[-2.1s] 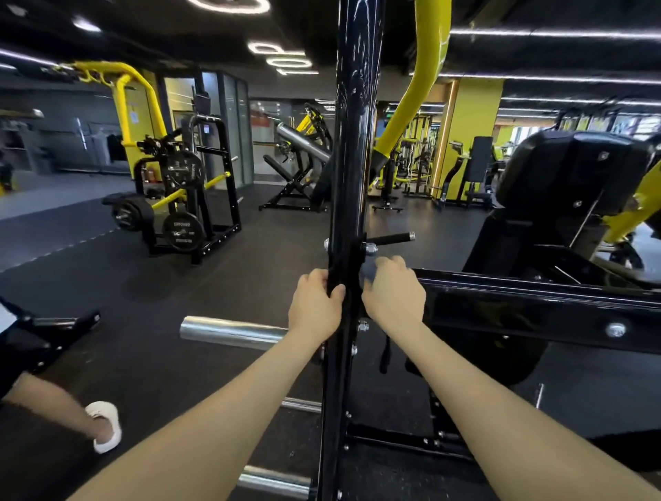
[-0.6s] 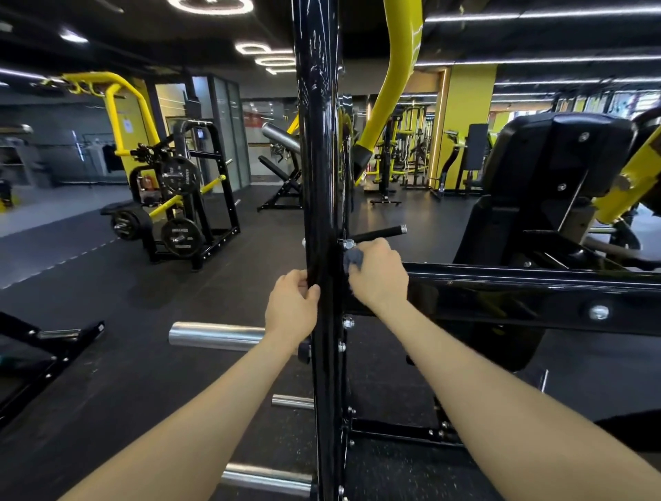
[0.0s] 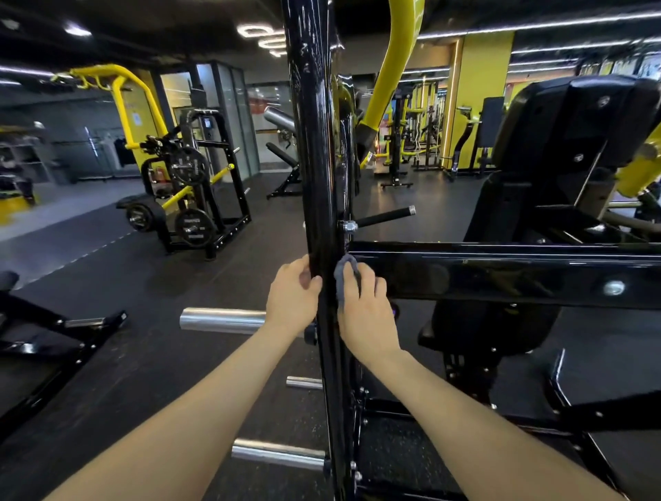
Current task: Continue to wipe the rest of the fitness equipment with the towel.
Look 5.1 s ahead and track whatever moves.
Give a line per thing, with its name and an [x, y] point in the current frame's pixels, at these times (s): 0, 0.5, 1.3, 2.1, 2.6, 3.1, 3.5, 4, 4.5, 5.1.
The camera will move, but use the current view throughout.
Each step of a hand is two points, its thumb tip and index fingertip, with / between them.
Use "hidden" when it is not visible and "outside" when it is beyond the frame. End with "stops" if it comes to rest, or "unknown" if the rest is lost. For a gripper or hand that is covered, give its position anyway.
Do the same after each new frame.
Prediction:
gray and purple towel: [346, 275] [349, 313] [346, 297] [353, 333] [330, 333] [344, 312] [359, 389] outside [364, 488] [352, 498]
left hand: [316, 274]/[323, 253] [316, 317]/[309, 301] [322, 326]/[315, 307] [324, 349]/[316, 331] [313, 346]/[309, 326] [318, 348]/[313, 330] [319, 390]/[316, 373] [337, 489]/[330, 471] outside/[332, 491] [339, 499]/[328, 473]
right hand: [347, 313]/[353, 273] [353, 329]/[353, 307] [356, 311]/[351, 286] [363, 337]/[357, 320] [334, 337]/[338, 317] [351, 305]/[357, 289] [364, 370]/[364, 362] [385, 482]/[387, 472] [373, 483]/[367, 468] outside/[355, 486]

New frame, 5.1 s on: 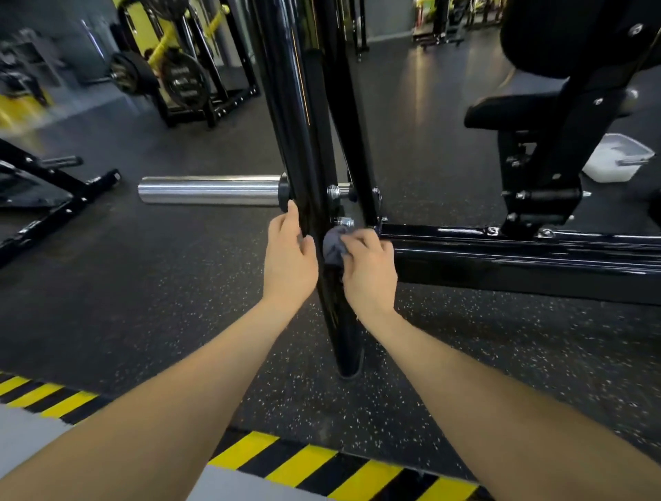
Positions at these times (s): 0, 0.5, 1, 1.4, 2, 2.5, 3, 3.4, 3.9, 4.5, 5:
gray and purple towel: [335, 246] [330, 194] [333, 257] [335, 267] [351, 240] [343, 259] [345, 250] [344, 296] [345, 247] [349, 257] [351, 316]
left hand: [307, 233]/[287, 196] [314, 236]/[290, 193] [316, 262]/[292, 216] [316, 278]/[303, 241] [313, 281]/[303, 239] [318, 281]/[303, 239] [319, 278]/[305, 237] [321, 285]/[305, 240] [317, 282]/[304, 237] [319, 289]/[305, 240] [330, 277]/[308, 250]
right hand: [345, 249]/[342, 231] [345, 203]/[337, 178] [344, 270]/[338, 252] [347, 270]/[341, 256] [353, 250]/[355, 239] [356, 273]/[348, 249] [339, 251]/[349, 232] [346, 312]/[346, 294] [351, 267]/[350, 254] [358, 244]/[356, 236] [365, 281]/[352, 270]

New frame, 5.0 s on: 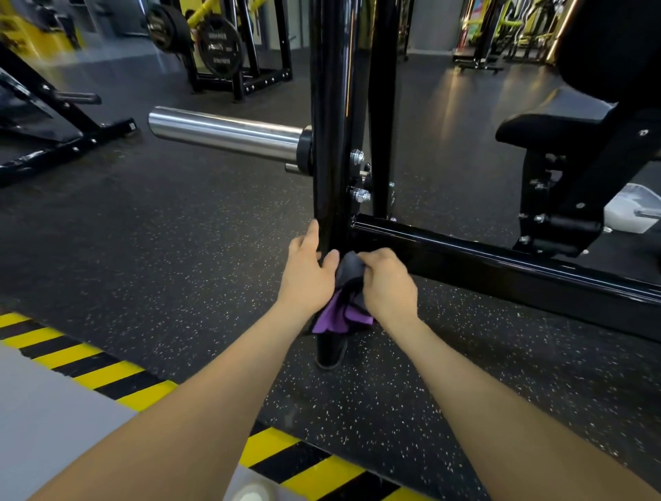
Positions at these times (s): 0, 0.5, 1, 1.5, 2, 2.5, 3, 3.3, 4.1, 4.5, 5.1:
gray and purple towel: [346, 295] [376, 298] [362, 273] [339, 239] [386, 247] [345, 265] [342, 247] [342, 285] [338, 308] [340, 297] [343, 304]
left hand: [333, 248]/[316, 217] [360, 289]/[354, 289] [344, 238]/[367, 256] [314, 229]/[306, 208] [321, 248]/[313, 210] [317, 256]/[313, 212] [308, 259]/[315, 212] [316, 268]/[315, 219] [312, 279]/[317, 231] [315, 283]/[322, 235] [320, 281]/[315, 238]
right hand: [368, 261]/[357, 249] [395, 266]/[373, 250] [353, 275]/[360, 238] [350, 223]/[357, 208] [395, 249]/[406, 226] [352, 274]/[347, 253] [351, 254]/[348, 234] [354, 279]/[347, 268] [355, 280]/[357, 276] [354, 276]/[358, 267] [351, 280]/[349, 272]

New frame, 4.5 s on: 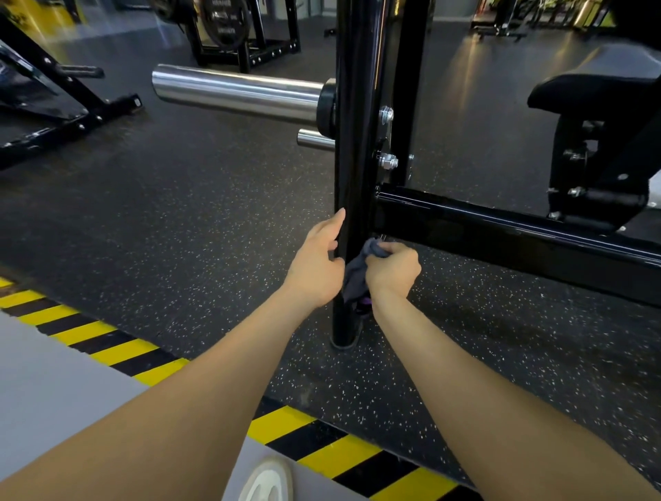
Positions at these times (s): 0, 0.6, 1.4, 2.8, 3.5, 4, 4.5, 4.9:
gray and purple towel: [360, 274] [364, 282] [370, 222] outside hidden hidden hidden hidden
left hand: [336, 258]/[343, 205] [342, 256]/[335, 210] [333, 250]/[333, 213] outside unknown
right hand: [376, 252]/[380, 242] [373, 255]/[370, 248] [376, 217]/[372, 203] outside unknown

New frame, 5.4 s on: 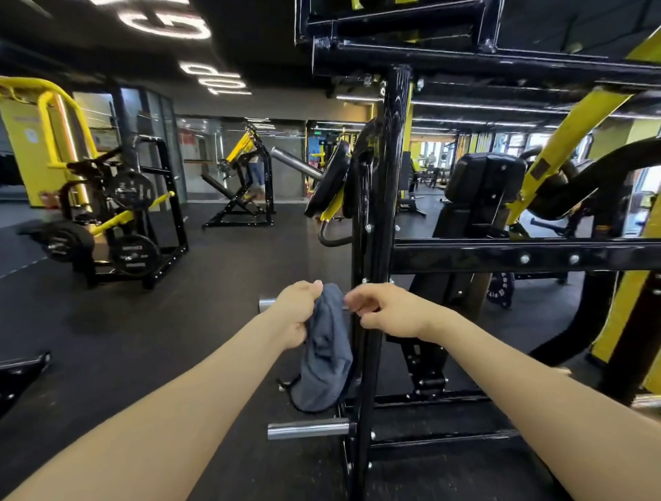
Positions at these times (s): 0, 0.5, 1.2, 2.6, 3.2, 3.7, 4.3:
gray and purple towel: [324, 349] [361, 319] [361, 274] [362, 255] [367, 255] [372, 201] [408, 74]
left hand: [321, 281]/[326, 292] [360, 292]/[351, 292] [347, 230]/[353, 253] [359, 227]/[361, 228] [359, 237]/[360, 242] [380, 205]/[362, 199] [407, 58]/[403, 54]
right hand: [363, 320]/[343, 304] [363, 297]/[367, 292] [392, 238]/[387, 236] [372, 237]/[356, 231] [374, 220]/[373, 235] [384, 187]/[384, 181] [447, 72]/[448, 78]

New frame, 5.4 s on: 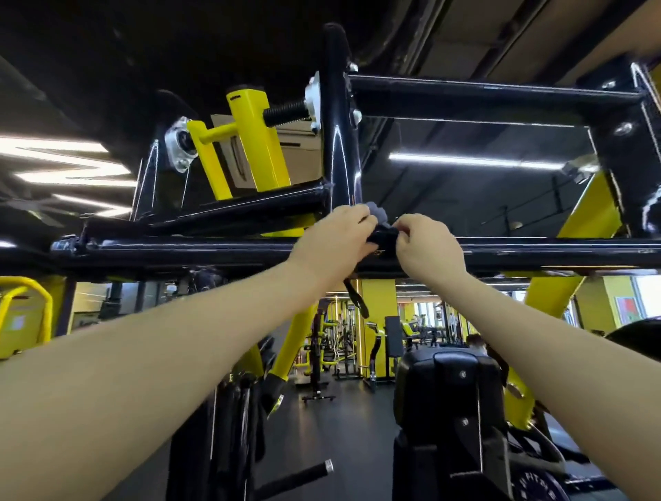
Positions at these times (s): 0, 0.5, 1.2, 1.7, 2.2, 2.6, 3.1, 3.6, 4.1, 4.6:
gray and purple towel: [374, 227] [375, 230] [352, 245] [390, 232] [375, 238] [364, 242] [365, 240] [310, 240] [312, 241] [398, 243]
left hand: [380, 239]/[378, 215] [367, 242]/[372, 223] [330, 268]/[341, 236] [389, 217]/[373, 218] [386, 229]/[376, 217] [347, 257]/[350, 226] [353, 254]/[346, 224] [311, 218]/[302, 221] [333, 225]/[307, 225] [388, 266]/[393, 232]
right hand: [403, 226]/[390, 226] [400, 226]/[394, 228] [406, 234]/[389, 230] [427, 237]/[405, 224] [419, 240]/[399, 230] [414, 245]/[401, 235] [412, 244]/[400, 233] [405, 238]/[402, 231] [403, 239]/[404, 238] [408, 231]/[409, 235]

